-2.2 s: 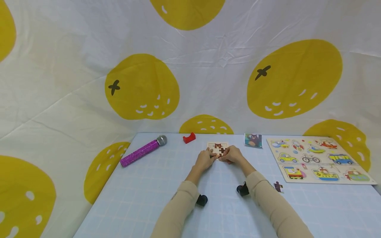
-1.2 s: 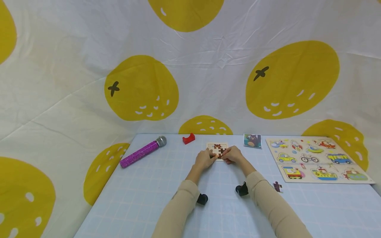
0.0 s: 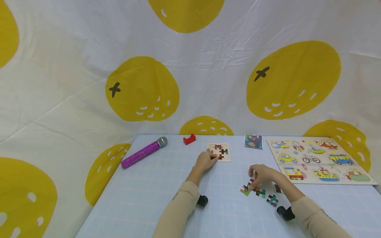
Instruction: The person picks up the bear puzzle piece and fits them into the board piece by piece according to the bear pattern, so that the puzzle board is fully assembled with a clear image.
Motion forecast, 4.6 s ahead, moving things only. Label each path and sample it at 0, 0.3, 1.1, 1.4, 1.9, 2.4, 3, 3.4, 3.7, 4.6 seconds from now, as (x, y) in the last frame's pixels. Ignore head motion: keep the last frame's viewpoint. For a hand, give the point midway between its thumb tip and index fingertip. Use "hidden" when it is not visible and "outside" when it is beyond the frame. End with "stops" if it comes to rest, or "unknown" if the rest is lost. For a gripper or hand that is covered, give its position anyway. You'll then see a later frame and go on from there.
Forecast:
brown and orange bear-belly puzzle piece: (252, 184) (252, 184) (244, 141) (242, 138) (236, 139) (221, 147) (220, 149) stops
right hand: (252, 184) (251, 182) (242, 141) (240, 137) (239, 139) (224, 145) (220, 148) stops

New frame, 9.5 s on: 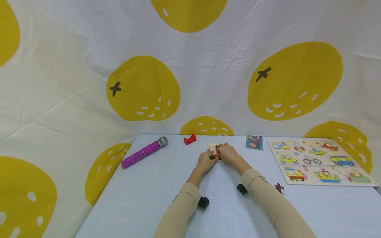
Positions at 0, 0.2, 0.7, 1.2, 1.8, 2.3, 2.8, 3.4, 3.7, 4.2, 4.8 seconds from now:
right hand: (217, 155) (218, 156) (218, 155) (219, 154) (220, 153) (220, 153) (219, 156) (228, 154) (227, 156) (244, 160) (271, 183)

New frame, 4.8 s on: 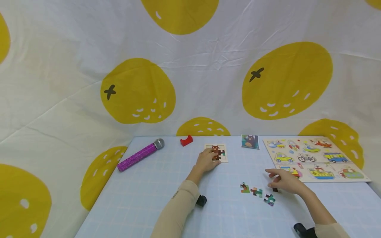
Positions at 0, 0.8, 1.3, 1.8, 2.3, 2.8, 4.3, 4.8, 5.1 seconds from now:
dark purple corner puzzle piece: (275, 188) (276, 186) (264, 162) (248, 145) (240, 142) (231, 141) (223, 147) stops
left hand: (219, 159) (212, 156) (209, 157) stops
right hand: (267, 181) (274, 188) (264, 162) (249, 146) (240, 142) (231, 140) (223, 146) (223, 147) (222, 149)

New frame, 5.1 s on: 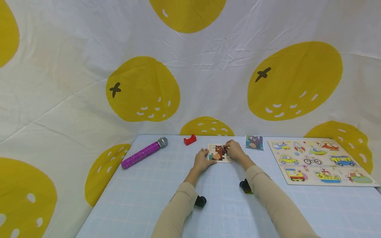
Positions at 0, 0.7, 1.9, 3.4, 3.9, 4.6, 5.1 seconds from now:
left hand: (212, 157) (213, 156) (222, 153) (223, 154) (218, 154) (212, 156) (211, 156)

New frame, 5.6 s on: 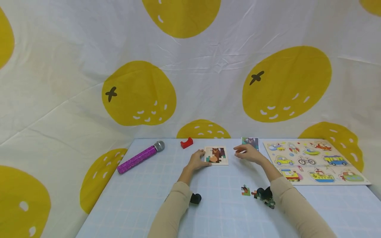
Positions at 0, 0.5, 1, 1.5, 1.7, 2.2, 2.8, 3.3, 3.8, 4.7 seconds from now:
teal and purple puzzle piece: (270, 204) (270, 204) (270, 203) (269, 197) (269, 197) (267, 195) (246, 151) (236, 136) (236, 133) (232, 138)
right hand: (235, 153) (252, 171) (266, 195) (267, 195) (268, 196) (268, 194) (246, 153) (239, 136) (238, 132) (234, 139)

